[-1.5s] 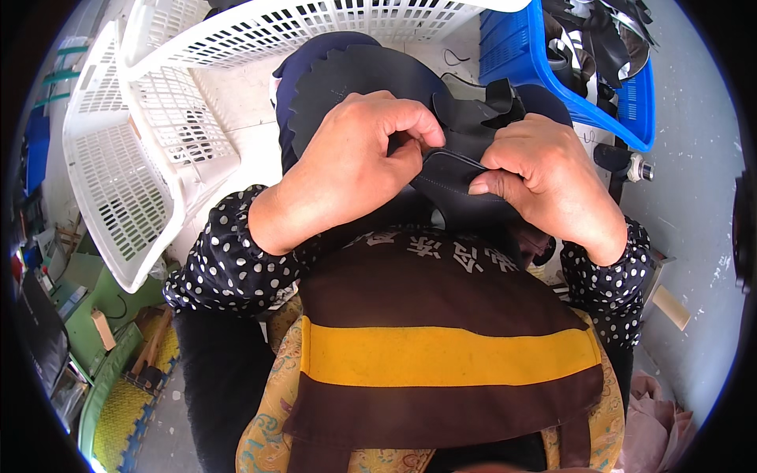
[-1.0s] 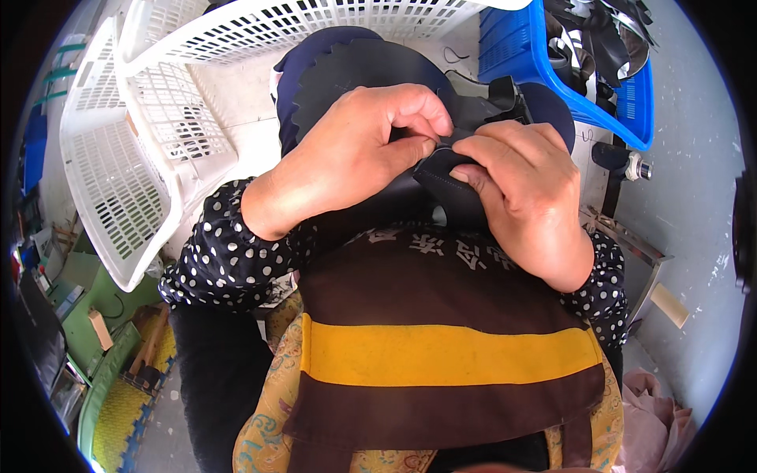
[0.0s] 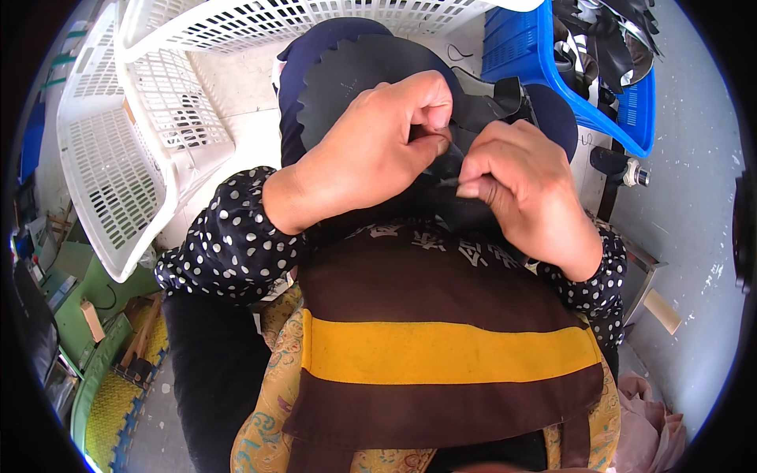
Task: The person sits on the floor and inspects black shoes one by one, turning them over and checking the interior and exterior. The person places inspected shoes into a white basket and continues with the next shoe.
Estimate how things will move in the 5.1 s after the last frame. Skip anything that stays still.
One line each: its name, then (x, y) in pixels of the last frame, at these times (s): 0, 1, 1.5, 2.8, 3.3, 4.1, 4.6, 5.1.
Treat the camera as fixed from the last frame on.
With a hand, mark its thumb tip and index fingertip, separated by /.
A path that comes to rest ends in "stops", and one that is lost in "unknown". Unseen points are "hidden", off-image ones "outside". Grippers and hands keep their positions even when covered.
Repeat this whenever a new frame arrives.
black leather shoe upper: (447, 163) (450, 165) (453, 150) (437, 95) (494, 146) (519, 151) (513, 166) (506, 163)
left hand: (433, 147)/(430, 132) (431, 145)/(416, 132) (434, 163)/(435, 139) (469, 188)/(469, 165) (466, 193)/(464, 168) (501, 175)/(511, 156) (503, 153)/(502, 150) (493, 145)/(502, 136)
right hand: (464, 183)/(478, 178) (471, 158)/(484, 153) (462, 173)/(468, 161) (482, 152)/(487, 144) (561, 104)/(555, 100) (531, 194)/(544, 158) (530, 185)/(532, 168) (526, 179)/(529, 172)

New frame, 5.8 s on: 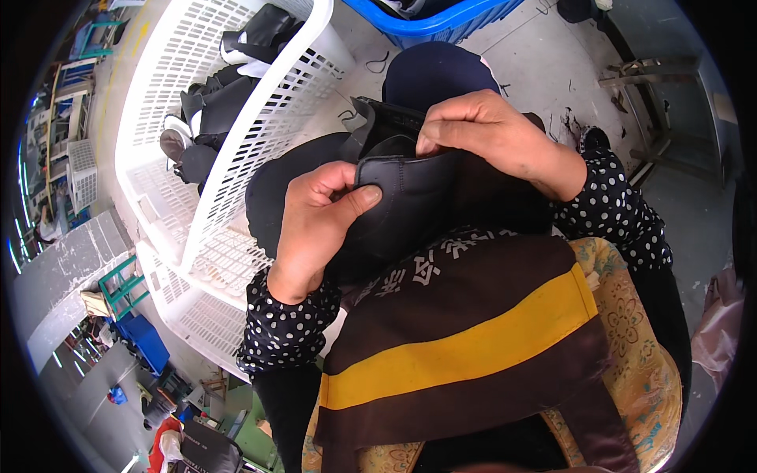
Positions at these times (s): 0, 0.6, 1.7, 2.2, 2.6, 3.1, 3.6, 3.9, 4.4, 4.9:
black leather shoe upper: (384, 183) (359, 176) (379, 140) (387, 146) (379, 143) (353, 145) (352, 152) (366, 159) (382, 169) (373, 169)
left hand: (376, 191)/(376, 187) (383, 253)/(380, 236) (388, 261)/(372, 229) (386, 268)/(360, 255) (385, 258)/(367, 239) (385, 256)/(365, 243) (392, 261)/(378, 246) (401, 268)/(390, 253) (398, 279)/(402, 262) (405, 274)/(393, 205)
right hand: (422, 134)/(419, 151) (440, 93)/(426, 95) (449, 143)/(442, 152) (490, 131)/(463, 129) (518, 73)/(482, 43) (406, 203)/(409, 194) (408, 222)/(369, 224) (413, 232)/(413, 222) (444, 237)/(452, 226) (442, 214)/(393, 198)

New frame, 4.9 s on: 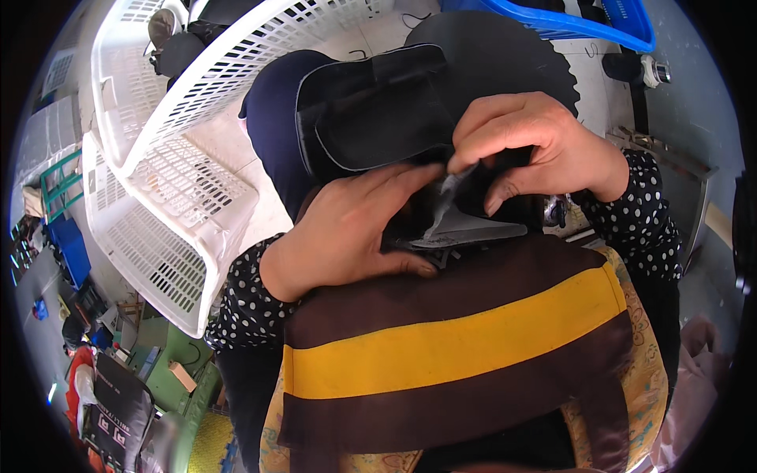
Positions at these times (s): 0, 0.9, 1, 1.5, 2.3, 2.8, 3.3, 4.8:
black leather shoe upper: (432, 124) (439, 123) (441, 122) (447, 123) (437, 75) (491, 22) (494, 26) (441, 104)
left hand: (414, 251)/(438, 173) (407, 226)/(445, 180) (408, 225)/(443, 175) (408, 225)/(440, 165) (366, 157)/(399, 124) (436, 64)/(462, 54) (441, 77)/(465, 69) (378, 147)/(362, 113)
right hand: (487, 203)/(457, 168) (465, 74)/(456, 37) (477, 69)/(470, 15) (514, 178)/(500, 181) (484, 91)/(448, 58) (544, 86)/(529, 70) (541, 82)/(534, 78) (498, 174)/(493, 168)

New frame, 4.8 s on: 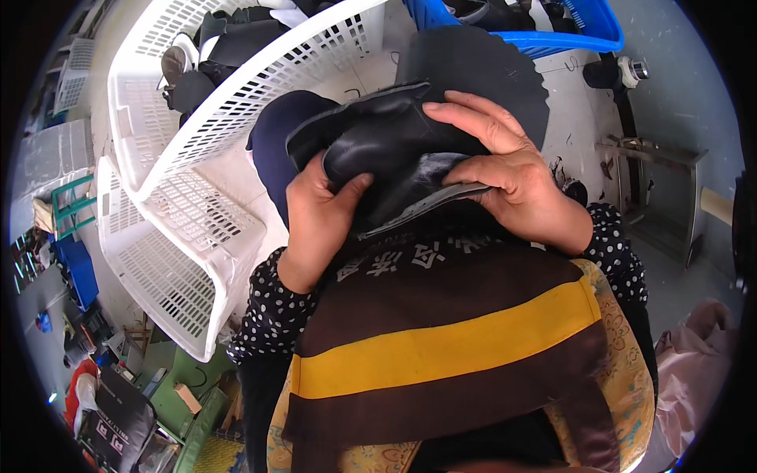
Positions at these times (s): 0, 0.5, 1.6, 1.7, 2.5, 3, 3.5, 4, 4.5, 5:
black leather shoe upper: (414, 136) (397, 145) (401, 147) (400, 145) (400, 148) (398, 150) (396, 150) (398, 149) (406, 149) (397, 149)
left hand: (366, 177)/(352, 149) (401, 234)/(394, 208) (378, 161)/(384, 159) (382, 155)/(383, 156) (370, 148)/(384, 143) (377, 157)/(387, 149) (374, 161)/(388, 153) (379, 172)/(387, 158) unknown
right hand: (466, 190)/(458, 184) (445, 193)/(437, 184) (417, 186)/(420, 173) (415, 183)/(418, 171) (411, 151)/(424, 142) (403, 150)/(417, 143) (402, 151)/(415, 143) (409, 158)/(406, 129) (410, 158)/(405, 135) (414, 156)/(415, 147)

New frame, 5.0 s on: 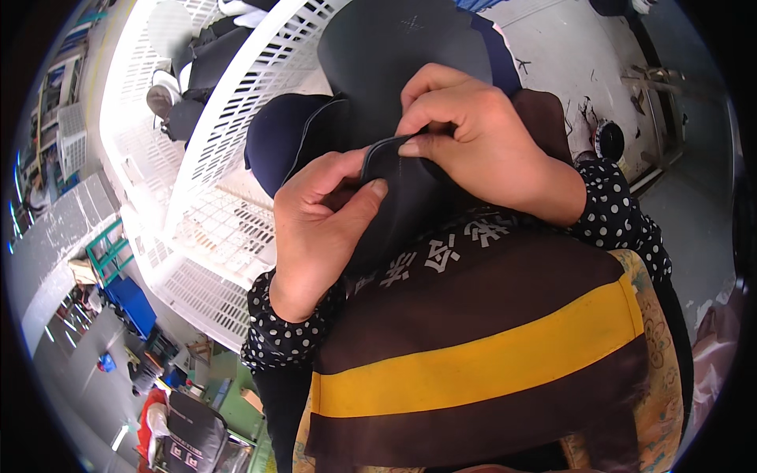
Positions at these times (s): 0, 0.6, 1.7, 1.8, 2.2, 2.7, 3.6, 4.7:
black leather shoe upper: (388, 142) (380, 152) (373, 165) (373, 166) (365, 164) (376, 160) (367, 147) (351, 154)
left hand: (377, 186)/(381, 160) (381, 206)/(377, 173) (370, 212)/(355, 172) (370, 212)/(355, 171) (375, 215)/(357, 178) (360, 222)/(324, 207) (354, 216)/(337, 219) (380, 217)/(356, 196)
right hand: (410, 144)/(407, 136) (405, 169)/(390, 150) (397, 169)/(387, 165) (397, 169)/(384, 165) (394, 189)/(388, 178) (392, 172)/(392, 167) (388, 181)/(392, 168) (378, 199)/(374, 185)

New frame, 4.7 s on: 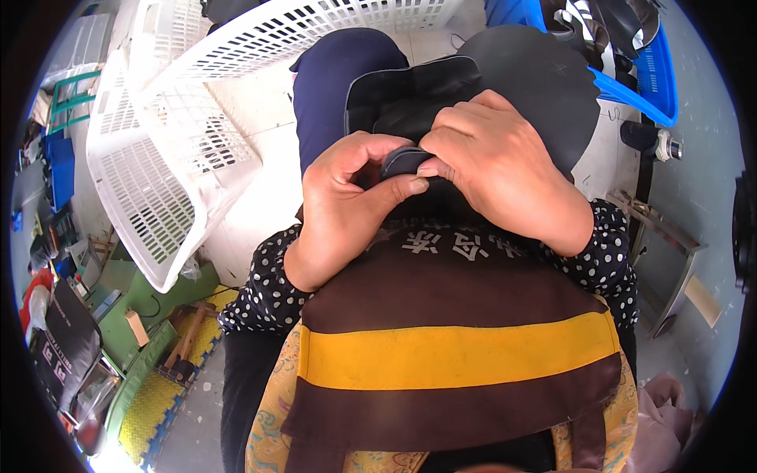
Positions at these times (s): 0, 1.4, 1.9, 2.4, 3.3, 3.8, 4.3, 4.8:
black leather shoe upper: (435, 116) (438, 114) (451, 106) (444, 130) (457, 136) (449, 128) (446, 134) (459, 105)
left hand: (418, 184)/(412, 153) (422, 185)/(409, 173) (436, 177)/(434, 145) (421, 192)/(417, 193) (412, 189)/(407, 192) (415, 187)/(411, 180) (403, 189)/(403, 161) (412, 166)/(414, 163)
right hand: (433, 167)/(443, 153) (429, 166)/(446, 154) (417, 144)/(421, 130) (432, 89)/(452, 88) (474, 49)/(484, 60) (423, 118)/(443, 111) (435, 87)/(455, 89) (415, 128)/(427, 118)

